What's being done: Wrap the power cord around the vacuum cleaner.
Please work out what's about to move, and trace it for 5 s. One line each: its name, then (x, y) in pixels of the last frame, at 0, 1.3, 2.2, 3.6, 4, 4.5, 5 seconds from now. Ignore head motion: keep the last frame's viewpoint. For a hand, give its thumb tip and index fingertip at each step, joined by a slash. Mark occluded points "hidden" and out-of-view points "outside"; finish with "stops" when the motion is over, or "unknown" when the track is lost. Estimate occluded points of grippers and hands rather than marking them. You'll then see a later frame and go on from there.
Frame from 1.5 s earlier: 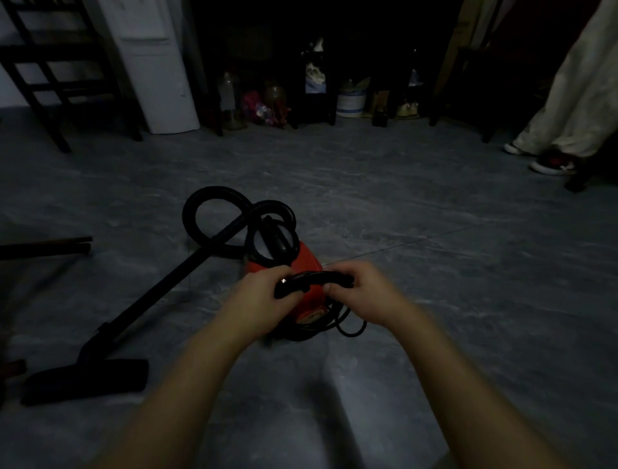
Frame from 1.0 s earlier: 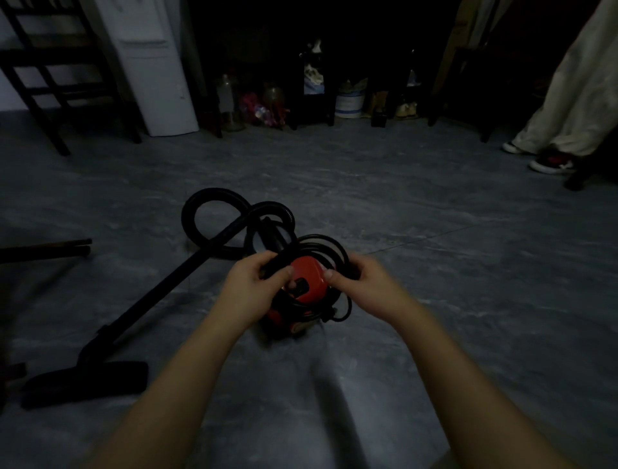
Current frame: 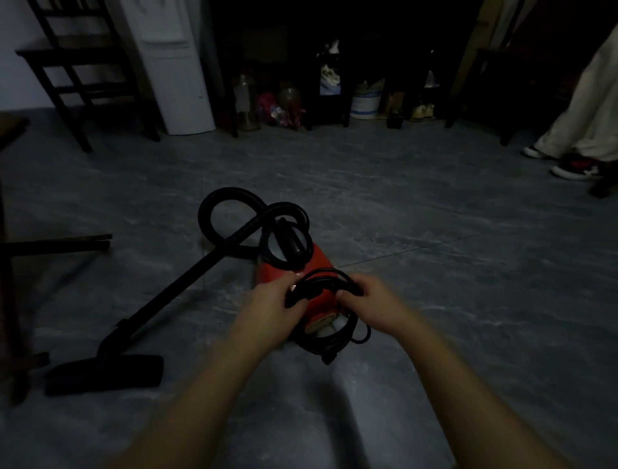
coiled black power cord: (324, 308) (322, 326) (303, 344) (303, 338) (301, 335) stops
left hand: (306, 301)/(308, 278) (306, 317)/(296, 314) (286, 342)/(282, 336) (289, 335)/(280, 331) (286, 326)/(279, 325) stops
right hand: (340, 292)/(330, 288) (331, 313)/(331, 309) (313, 330)/(317, 330) (318, 323)/(316, 321) (319, 322)/(318, 320) (318, 320)/(317, 320) (321, 326)/(325, 328)

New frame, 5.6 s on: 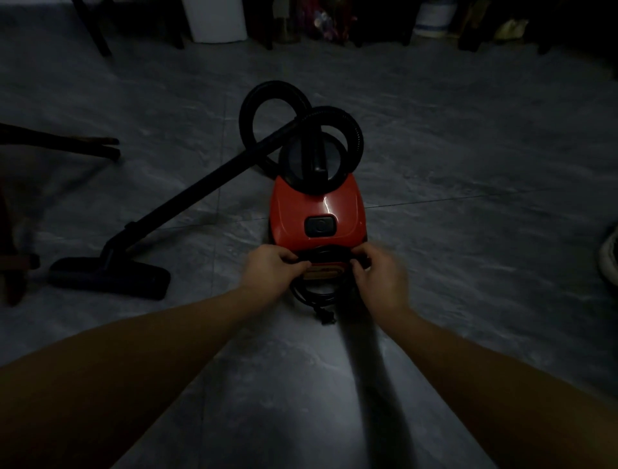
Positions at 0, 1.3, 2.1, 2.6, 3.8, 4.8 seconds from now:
left hand: (307, 264)/(299, 266) (295, 267)/(288, 261) (295, 262)/(287, 258) (297, 250)/(290, 277) (302, 266)/(290, 261) (298, 259)/(294, 260)
right hand: (354, 262)/(350, 254) (343, 262)/(344, 262) (341, 260)/(342, 258) (341, 260)/(342, 258) (341, 259)/(343, 257) (344, 254)/(343, 255)

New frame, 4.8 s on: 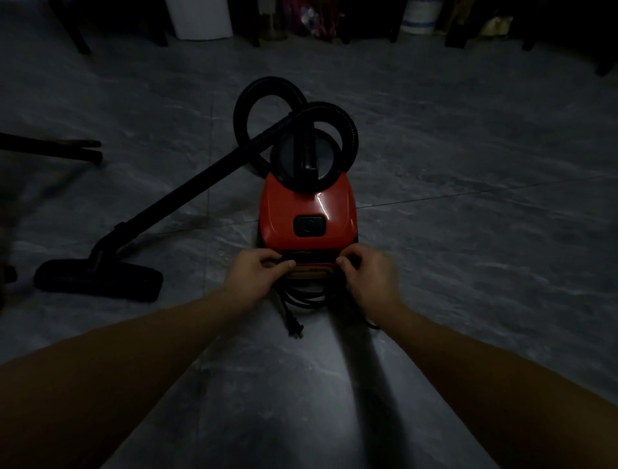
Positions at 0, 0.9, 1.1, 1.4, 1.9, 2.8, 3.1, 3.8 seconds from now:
left hand: (293, 263)/(289, 264) (286, 264)/(294, 248) (286, 264)/(294, 248) (286, 261)/(293, 244) (287, 259)/(294, 244) (291, 272)/(296, 245) (290, 268)/(290, 244) (292, 273)/(285, 247)
right hand: (340, 257)/(339, 258) (332, 264)/(332, 257) (334, 265)/(333, 256) (326, 262)/(329, 251) (327, 259)/(326, 259) (329, 259)/(331, 253) (335, 260)/(338, 249) (332, 270)/(335, 250)

